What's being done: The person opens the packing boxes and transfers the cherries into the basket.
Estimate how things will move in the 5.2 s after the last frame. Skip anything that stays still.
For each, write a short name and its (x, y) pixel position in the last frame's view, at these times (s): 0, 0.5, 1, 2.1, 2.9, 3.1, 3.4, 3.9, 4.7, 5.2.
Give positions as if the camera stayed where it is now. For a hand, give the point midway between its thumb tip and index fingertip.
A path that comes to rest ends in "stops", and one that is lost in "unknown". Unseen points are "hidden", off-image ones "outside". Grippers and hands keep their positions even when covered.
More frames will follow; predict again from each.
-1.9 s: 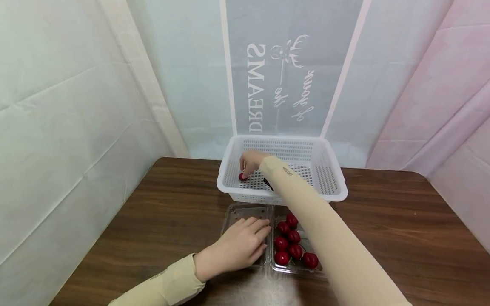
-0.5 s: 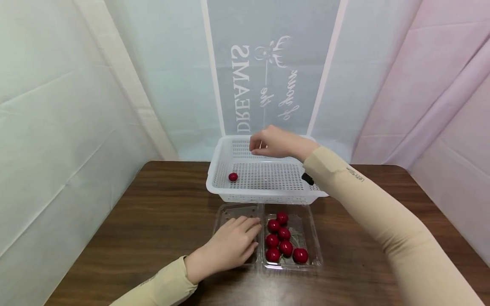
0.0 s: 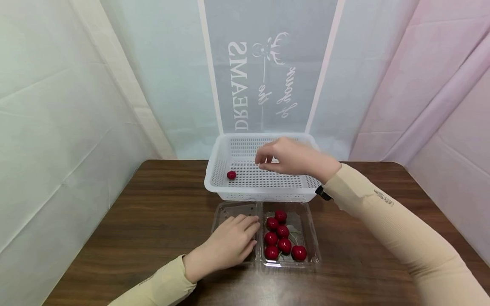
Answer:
red cherry: (299, 252) (299, 252) (299, 252) (299, 252) (297, 251) (297, 248) (295, 246) (295, 245) (295, 241) (296, 231)
right hand: (262, 169) (273, 187) (286, 211) (302, 254) (302, 257) (301, 254) (299, 253) (298, 253) (295, 248) (296, 238)

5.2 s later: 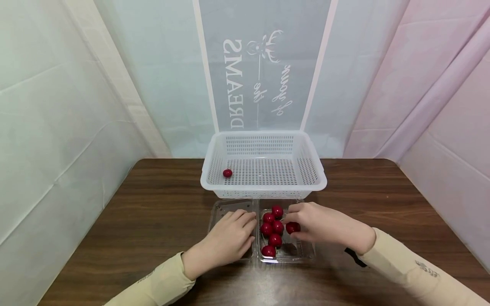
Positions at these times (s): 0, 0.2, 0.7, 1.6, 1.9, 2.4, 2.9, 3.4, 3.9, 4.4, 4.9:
red cherry: (292, 228) (293, 222) (290, 205) (277, 175) (272, 167) (270, 162) (262, 159) (257, 156) (251, 155) (245, 155) (240, 158)
right hand: (292, 234) (292, 228) (288, 211) (276, 179) (272, 171) (269, 167) (262, 163) (257, 161) (252, 159) (245, 160) (242, 162)

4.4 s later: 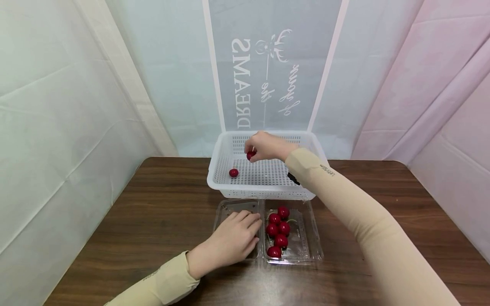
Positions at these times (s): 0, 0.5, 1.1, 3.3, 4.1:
red cherry: (251, 156) (246, 158) (240, 161) (239, 171) (243, 173)
right hand: (252, 160) (248, 162) (244, 165) (242, 173) (241, 165)

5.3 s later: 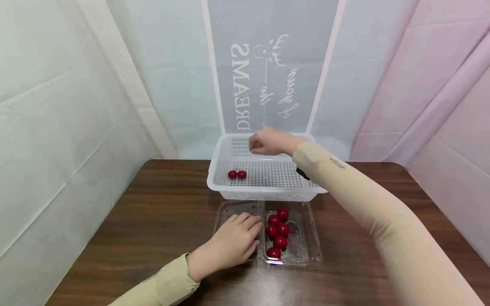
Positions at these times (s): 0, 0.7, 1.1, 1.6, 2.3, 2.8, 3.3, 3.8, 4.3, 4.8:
right hand: (256, 153) (277, 153) (287, 158) (292, 176) (294, 202) (291, 221) (290, 235) (289, 245) (290, 249) (292, 246)

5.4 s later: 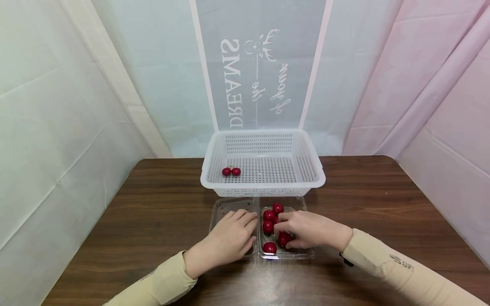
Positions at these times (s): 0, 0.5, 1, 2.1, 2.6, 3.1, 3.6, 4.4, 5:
red cherry: (285, 240) (283, 238) (283, 239) (283, 228) (286, 217) (287, 203) (285, 193) (279, 176) (273, 167)
right hand: (286, 246) (286, 243) (287, 244) (285, 233) (288, 223) (289, 209) (288, 199) (281, 181) (276, 172)

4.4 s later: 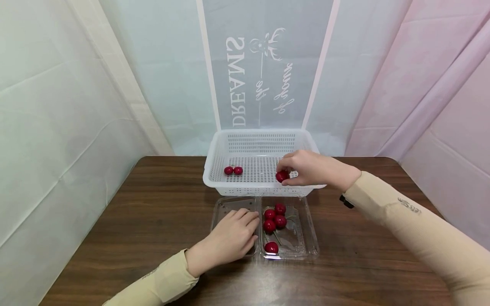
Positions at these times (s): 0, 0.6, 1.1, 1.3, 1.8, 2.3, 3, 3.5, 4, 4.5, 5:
red cherry: (283, 176) (276, 167) (268, 161) (265, 160) (260, 158) (257, 158) (251, 158) (251, 160) (247, 164) (247, 167) (247, 168)
right hand: (285, 181) (280, 172) (272, 166) (268, 165) (263, 162) (260, 162) (255, 161) (255, 163) (251, 166) (250, 170) (251, 171)

